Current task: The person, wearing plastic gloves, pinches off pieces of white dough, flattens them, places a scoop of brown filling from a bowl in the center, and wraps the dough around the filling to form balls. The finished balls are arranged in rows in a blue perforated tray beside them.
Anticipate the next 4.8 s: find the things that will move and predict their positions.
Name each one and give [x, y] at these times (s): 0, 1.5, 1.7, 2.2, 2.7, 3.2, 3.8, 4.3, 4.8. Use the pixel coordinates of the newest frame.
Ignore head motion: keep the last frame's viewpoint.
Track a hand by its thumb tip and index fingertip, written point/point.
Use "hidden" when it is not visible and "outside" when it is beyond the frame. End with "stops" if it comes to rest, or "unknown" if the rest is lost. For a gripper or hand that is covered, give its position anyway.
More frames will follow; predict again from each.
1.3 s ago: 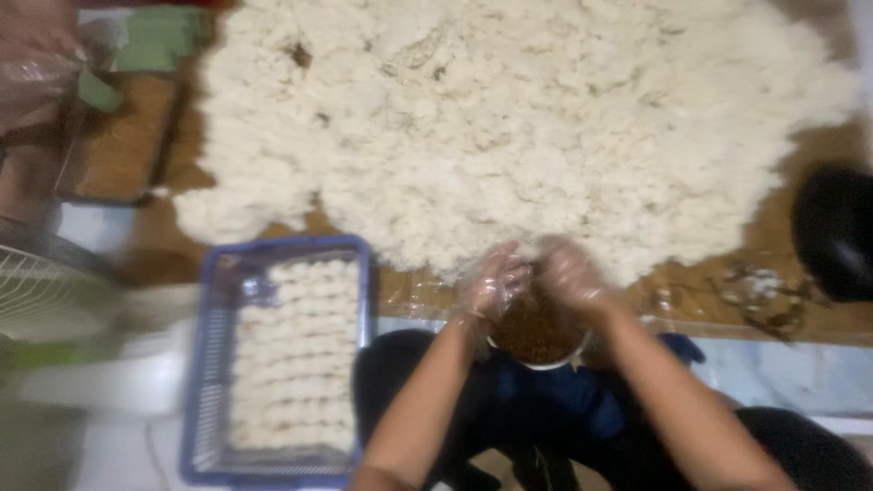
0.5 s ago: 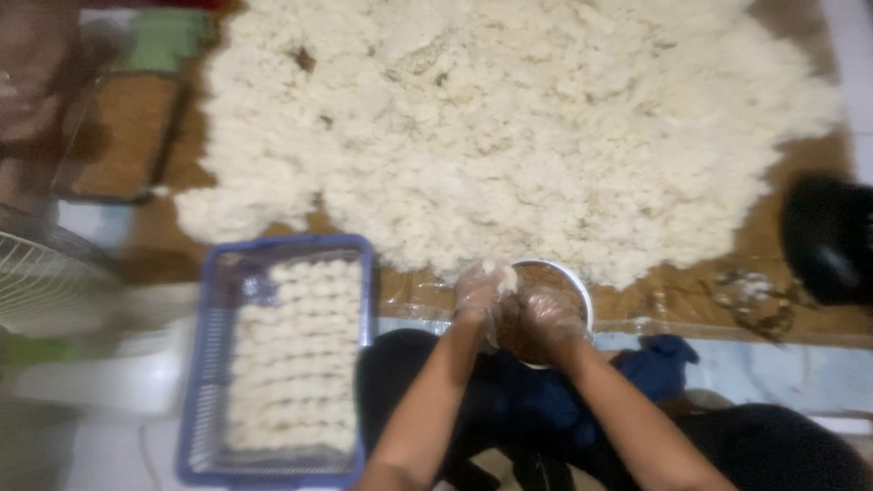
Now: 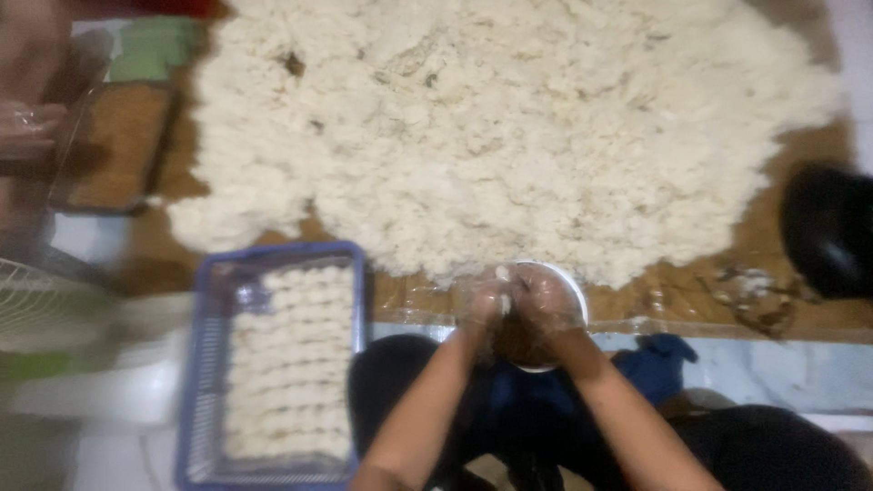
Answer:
white filled dough ball: [502, 286] [500, 288] [501, 282] [504, 286] [273, 286] hidden hidden hidden hidden
white filled dough ball: hidden hidden hidden hidden hidden hidden hidden [595, 226] [496, 281]
left hand: [504, 271]/[512, 269] [497, 267]/[497, 261] [505, 275]/[496, 261] [517, 275]/[507, 264] [296, 255]/[274, 259] [300, 295]/[275, 307] [489, 249]/[486, 253] [495, 262]/[501, 261] [491, 254]/[506, 258]
right hand: [513, 283]/[508, 271] [503, 290]/[499, 283] [519, 278]/[515, 264] [519, 286]/[519, 281] [601, 250]/[601, 242] [554, 207]/[549, 188] [562, 247]/[558, 234] [570, 258]/[584, 249] [495, 283]/[498, 269]

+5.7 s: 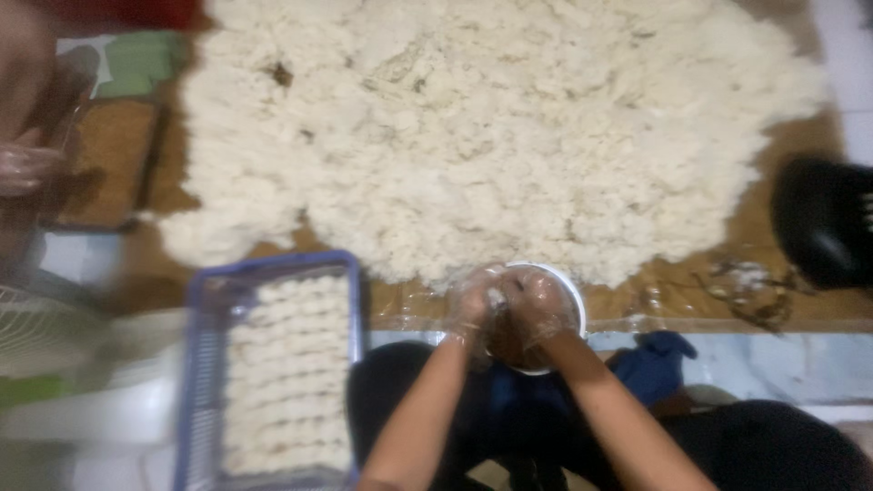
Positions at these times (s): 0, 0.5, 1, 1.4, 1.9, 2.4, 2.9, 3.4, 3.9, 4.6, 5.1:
white filled dough ball: [495, 295] [500, 283] [496, 291] [502, 264] [499, 291] [494, 289] [495, 280] [379, 277] [261, 303] [251, 296] [251, 296]
left hand: [493, 271]/[508, 266] [495, 276]/[503, 270] [490, 270]/[494, 268] [499, 269]/[494, 257] [500, 271]/[503, 262] [476, 259]/[493, 272] [505, 267]/[504, 271] [396, 252]/[386, 247] [265, 300]/[250, 314] [412, 256]/[414, 247] [496, 267]/[500, 266]
right hand: [501, 280]/[502, 280] [517, 289]/[508, 277] [504, 297]/[499, 278] [504, 278]/[506, 253] [500, 298]/[495, 288] [509, 288]/[492, 279] [544, 252]/[540, 238] [511, 277]/[502, 266] [612, 286]/[653, 255] [609, 260]/[615, 252] [597, 283]/[602, 292]

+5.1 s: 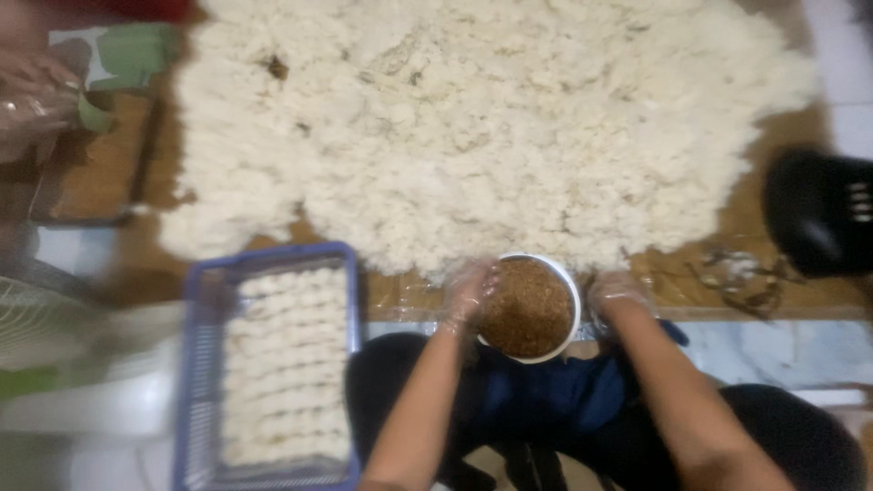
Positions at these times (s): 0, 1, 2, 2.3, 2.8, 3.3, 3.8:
white filled dough ball: hidden [487, 277] [494, 289] [488, 298] [500, 263] [492, 290] [502, 290]
left hand: [493, 260]/[497, 260] [490, 265]/[479, 256] [502, 271]/[505, 268] [481, 264]/[490, 274] [500, 265]/[500, 256] [487, 273]/[494, 279] [497, 269]/[494, 265]
right hand: [593, 276]/[598, 285] [496, 312]/[520, 292] [506, 287]/[501, 280] [486, 297]/[480, 286] [505, 263]/[497, 250] [494, 293]/[485, 276] [503, 293]/[499, 276]

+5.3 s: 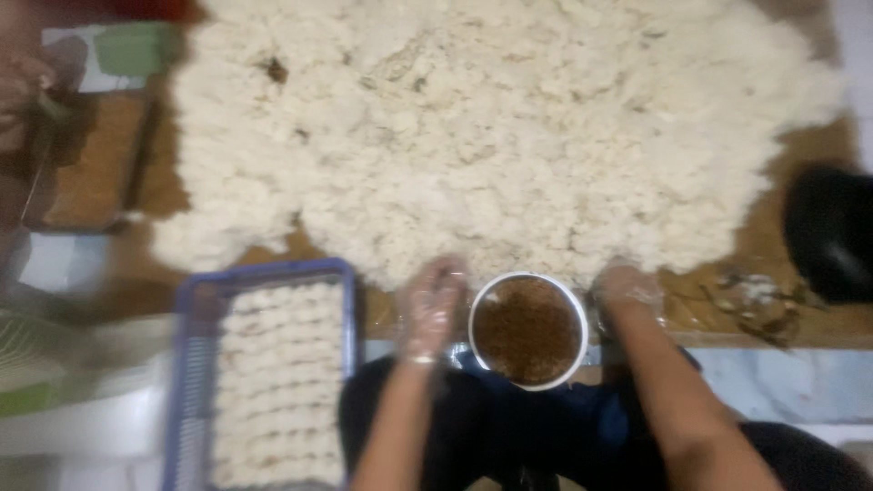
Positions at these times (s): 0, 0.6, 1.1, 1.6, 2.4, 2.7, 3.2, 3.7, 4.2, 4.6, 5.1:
white filled dough ball: hidden hidden [580, 246] [492, 291] [497, 297] [499, 289] [489, 301] [491, 277] [503, 302] [379, 290] [260, 323]
left hand: [465, 270]/[463, 262] [490, 273]/[491, 278] [505, 273]/[509, 273] [474, 265]/[500, 278] [488, 273]/[498, 270] [479, 271]/[501, 271] [474, 266]/[500, 295] [488, 270]/[484, 257] [497, 275]/[501, 273] [388, 264]/[389, 252] [260, 304]/[256, 308]
right hand: [597, 284]/[608, 273] [580, 253]/[576, 247] [566, 264]/[569, 259] [501, 290]/[505, 276] [505, 291]/[502, 283] [527, 282]/[517, 273] [492, 308]/[485, 290] [501, 286]/[490, 260] [510, 300]/[503, 291] [615, 223]/[620, 211] [620, 233]/[631, 216]

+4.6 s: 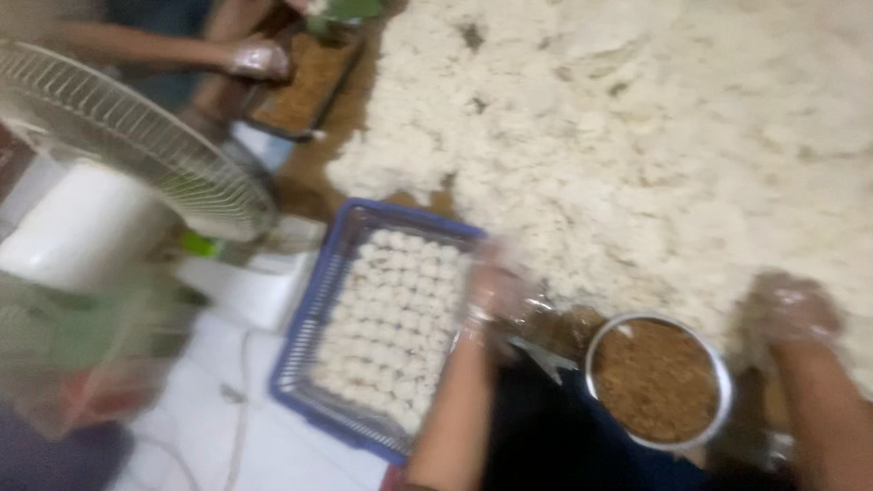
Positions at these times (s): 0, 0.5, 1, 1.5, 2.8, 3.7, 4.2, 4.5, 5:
white filled dough ball: [496, 274] [368, 261] hidden hidden hidden hidden hidden hidden hidden
left hand: [517, 252]/[518, 242] [375, 244]/[369, 247] [384, 252]/[376, 254] [387, 252]/[378, 247] [505, 278]/[494, 251] outside outside outside outside
right hand: [769, 303]/[781, 292] [770, 316]/[792, 303] [767, 323]/[798, 306] [713, 326]/[748, 302] outside outside outside outside outside

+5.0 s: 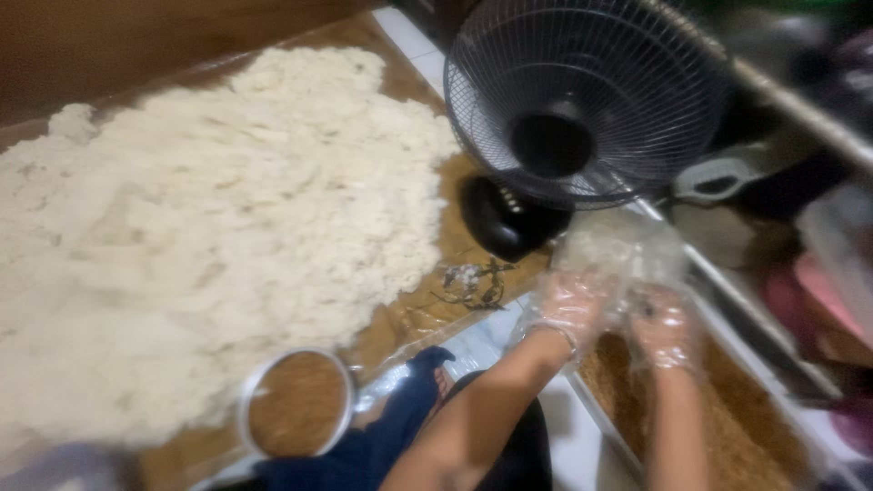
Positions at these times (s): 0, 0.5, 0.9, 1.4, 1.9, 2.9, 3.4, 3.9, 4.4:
clear plastic sheet: hidden hidden [617, 287] [595, 274] [317, 293] [238, 353] [73, 443] outside outside
left hand: [587, 301]/[629, 252] [556, 315]/[560, 289] [639, 313]/[652, 280] [599, 293]/[605, 288] [307, 265]/[319, 253] [173, 351]/[180, 345] outside outside outside
right hand: [637, 307]/[636, 298] [609, 267]/[626, 282] [659, 270]/[664, 273] [597, 280]/[625, 250] [606, 242]/[614, 231] [295, 306]/[285, 266] [157, 315]/[151, 329] [119, 381]/[125, 383] [48, 392]/[45, 391]

